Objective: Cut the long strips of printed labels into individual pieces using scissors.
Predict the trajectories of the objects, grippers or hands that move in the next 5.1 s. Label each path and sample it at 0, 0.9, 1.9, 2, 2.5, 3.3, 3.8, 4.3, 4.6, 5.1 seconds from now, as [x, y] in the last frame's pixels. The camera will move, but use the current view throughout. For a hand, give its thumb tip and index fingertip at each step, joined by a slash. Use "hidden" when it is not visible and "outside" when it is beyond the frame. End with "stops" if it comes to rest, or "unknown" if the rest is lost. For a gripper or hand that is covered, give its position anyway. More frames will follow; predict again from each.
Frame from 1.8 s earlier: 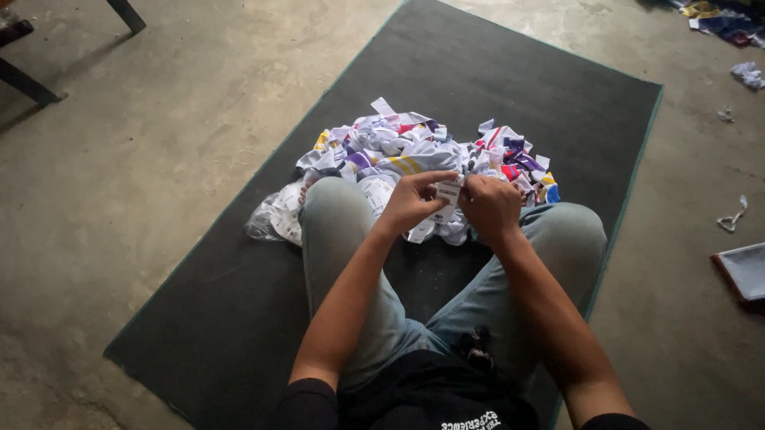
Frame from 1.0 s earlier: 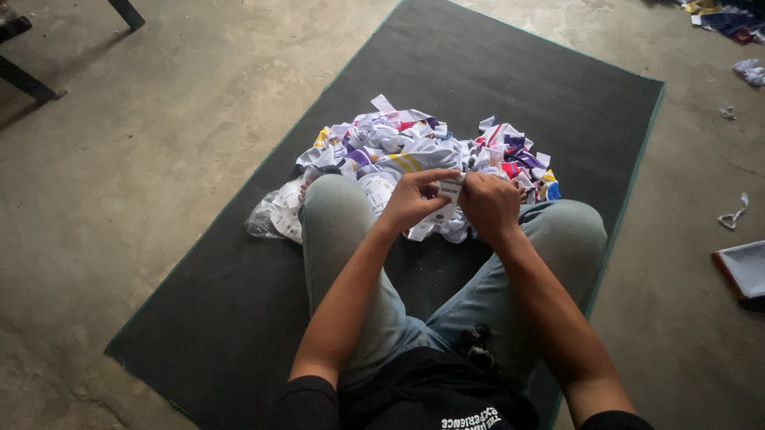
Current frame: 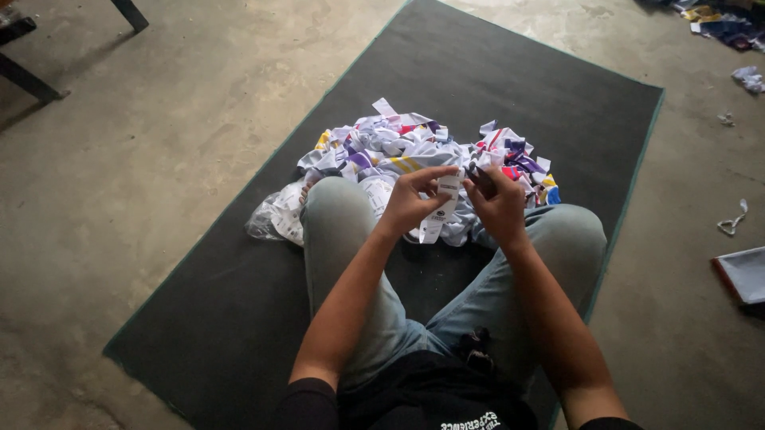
small dark thread snips: [480, 180] [494, 183] [492, 187] [495, 194] [492, 209] [477, 163] [476, 162] [467, 171] stops
long white printed label strip: [438, 215] [446, 214] [443, 210] [446, 210] [443, 207] [439, 200] [436, 201] [436, 195] stops
cut white label piece: hidden [422, 193] [395, 232] [394, 226] [381, 215] hidden hidden hidden hidden hidden
left hand: [452, 199]/[458, 164] [435, 207]/[429, 175] [384, 220]/[385, 217] [380, 220]/[379, 214] [385, 216]/[371, 215] [455, 180]/[453, 168] [450, 170]/[449, 166] stops
right hand: [462, 182]/[471, 182] [475, 180]/[482, 177] [470, 181]/[474, 182] [470, 185]/[474, 186] [460, 201]/[463, 194] [455, 171]/[462, 177] [456, 178]/[471, 157] [455, 183]/[457, 157] [461, 179]/[461, 159] [461, 180]/[461, 162]

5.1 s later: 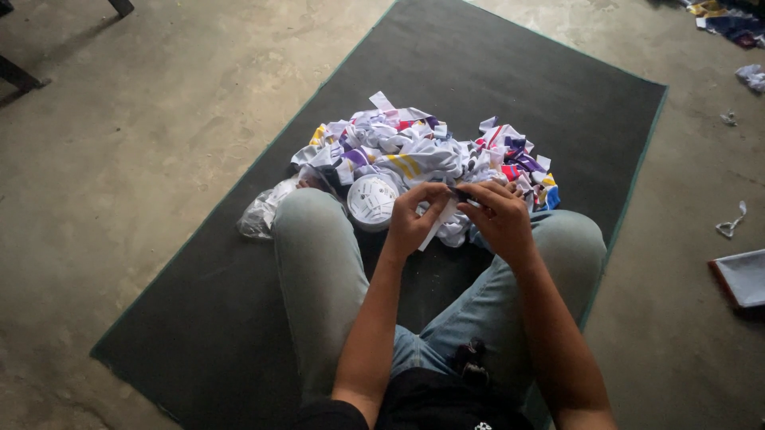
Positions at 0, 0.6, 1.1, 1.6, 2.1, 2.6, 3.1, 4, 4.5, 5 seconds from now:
small dark thread snips: [466, 197] [467, 197] [475, 197] [483, 186] [493, 192] [481, 208] [474, 220] [469, 212] [454, 230] [454, 231]
long white printed label strip: [438, 222] [439, 222] [441, 221] [440, 219] [445, 227] [442, 219] [442, 219] [446, 210] [431, 208] [398, 192]
left hand: [446, 196]/[451, 190] [448, 195]/[452, 191] [449, 196]/[452, 191] [446, 188]/[445, 182] [456, 204]/[458, 198] [438, 194]/[449, 181] [447, 211]/[443, 184] [446, 201]/[437, 178] [425, 193]/[412, 173] [387, 212]/[358, 161]
right hand: [460, 205]/[460, 187] [461, 204]/[462, 187] [465, 200]/[463, 185] [465, 199]/[466, 183] [464, 205]/[469, 191] [457, 213]/[458, 206] [450, 233]/[450, 226] [449, 216]/[449, 213] [443, 238]/[440, 236] [448, 241]/[446, 235]

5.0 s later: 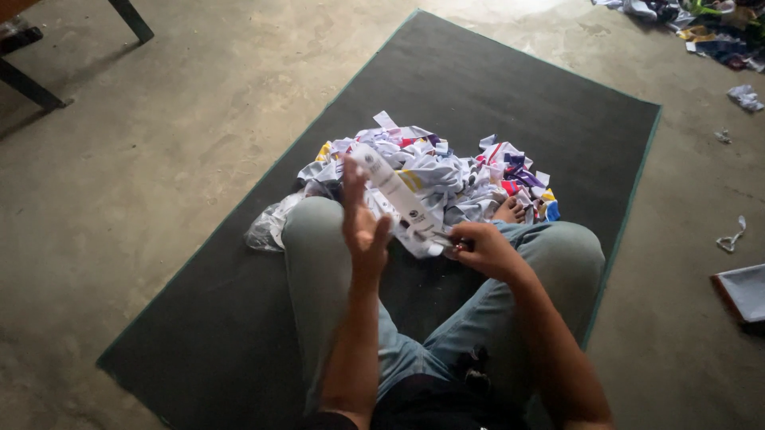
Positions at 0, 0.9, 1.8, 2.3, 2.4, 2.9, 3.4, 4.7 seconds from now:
small dark thread snips: [455, 242] [486, 206] [474, 224] [460, 234] [460, 234] [466, 216] [484, 214] [478, 212]
long white printed label strip: [400, 203] [459, 255] [458, 251] [434, 247] [434, 246] [431, 234] [444, 243] [443, 246]
left hand: [390, 221]/[363, 172] [459, 235]/[452, 192] [461, 223]/[463, 200] [435, 212]/[430, 190] [431, 210]/[426, 188] [431, 210]/[423, 181] [461, 230]/[456, 190] [454, 229]/[459, 205]
right hand: [450, 252]/[447, 247] [471, 215]/[474, 215] [462, 223]/[462, 224] [455, 240]/[448, 237] [453, 240]/[447, 235] [465, 226]/[452, 219] [457, 222]/[459, 221] [457, 225]/[463, 229]

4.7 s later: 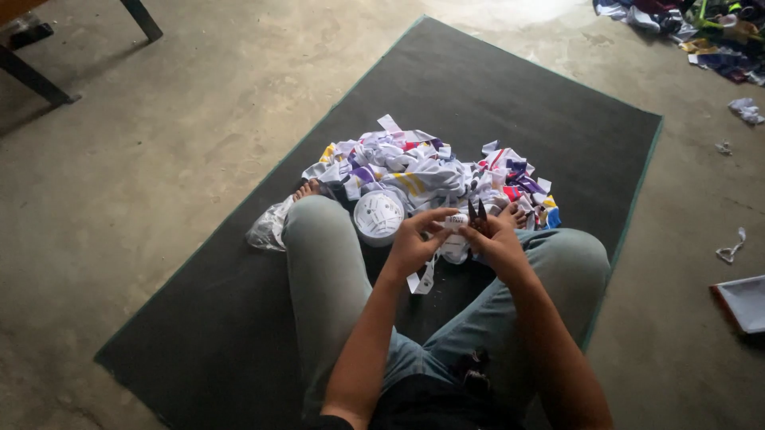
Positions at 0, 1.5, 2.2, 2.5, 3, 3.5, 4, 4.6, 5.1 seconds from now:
small dark thread snips: [478, 216] [475, 215] [472, 215] [472, 220] [470, 222] [479, 180] [469, 190] [469, 196] [469, 203]
long white printed label strip: [442, 248] [438, 243] [438, 239] [440, 240] [433, 237] [426, 226] [435, 226] [439, 230] [443, 234]
left hand: [454, 232]/[459, 208] [446, 225]/[449, 203] [445, 221]/[445, 197] [448, 225]/[447, 197] [439, 217]/[433, 190] [431, 211]/[420, 184] [445, 219]/[430, 182] [447, 224]/[436, 182] [455, 231]/[447, 188]
right hand: [457, 229]/[462, 232] [463, 228]/[463, 220] [468, 225]/[470, 219] [464, 228]/[470, 232] [460, 230]/[470, 224] [472, 188]/[474, 177] [460, 191]/[467, 192] [467, 204]/[473, 200] [463, 209]/[466, 204]

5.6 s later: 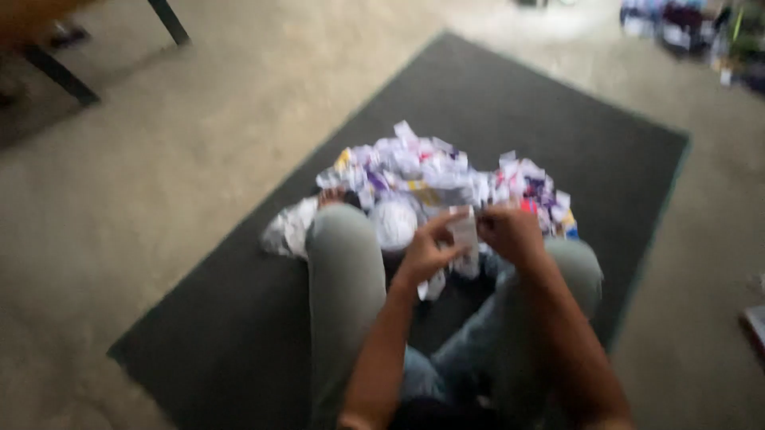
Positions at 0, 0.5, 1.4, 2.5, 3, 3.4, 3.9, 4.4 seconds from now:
long white printed label strip: [461, 242] [462, 245] [469, 261] [460, 247] [462, 255] [462, 257] stops

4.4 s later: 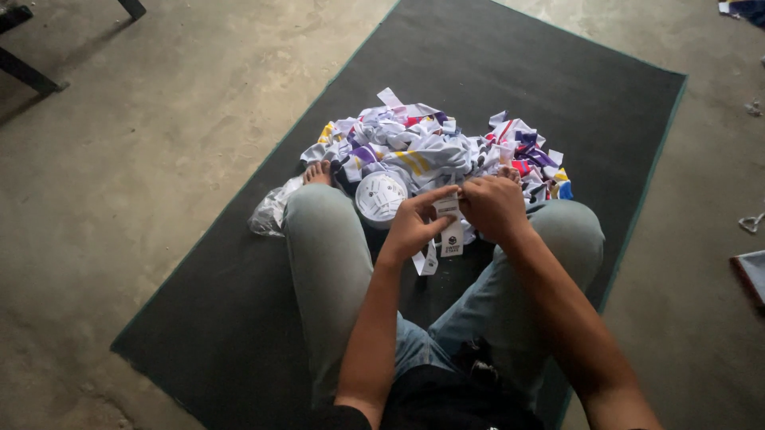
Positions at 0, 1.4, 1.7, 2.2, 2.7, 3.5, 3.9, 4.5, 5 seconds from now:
small dark thread snips: [463, 196] [462, 194] [462, 192] [463, 191] [485, 181] [481, 182] [474, 188] [532, 168] [509, 184]
long white printed label strip: [449, 233] [449, 233] [449, 233] [448, 233] [448, 232] [445, 228] [446, 228] [470, 193] [476, 188]
cut white label piece: hidden hidden hidden hidden hidden hidden hidden [429, 187] [407, 222]
left hand: [455, 221]/[457, 183] [455, 223]/[455, 181] [456, 222]/[456, 177] [458, 223]/[457, 180] [458, 215]/[453, 170] [455, 205]/[452, 192] [450, 197]/[449, 191] [426, 192]/[425, 189] [401, 218]/[399, 215]
right hand: [462, 201]/[469, 202] [457, 197]/[470, 202] [457, 198]/[469, 203] [458, 200]/[469, 202] [461, 190]/[464, 199] [457, 196]/[461, 193] [454, 205]/[449, 184] [511, 171]/[496, 150] [523, 164]/[501, 152]

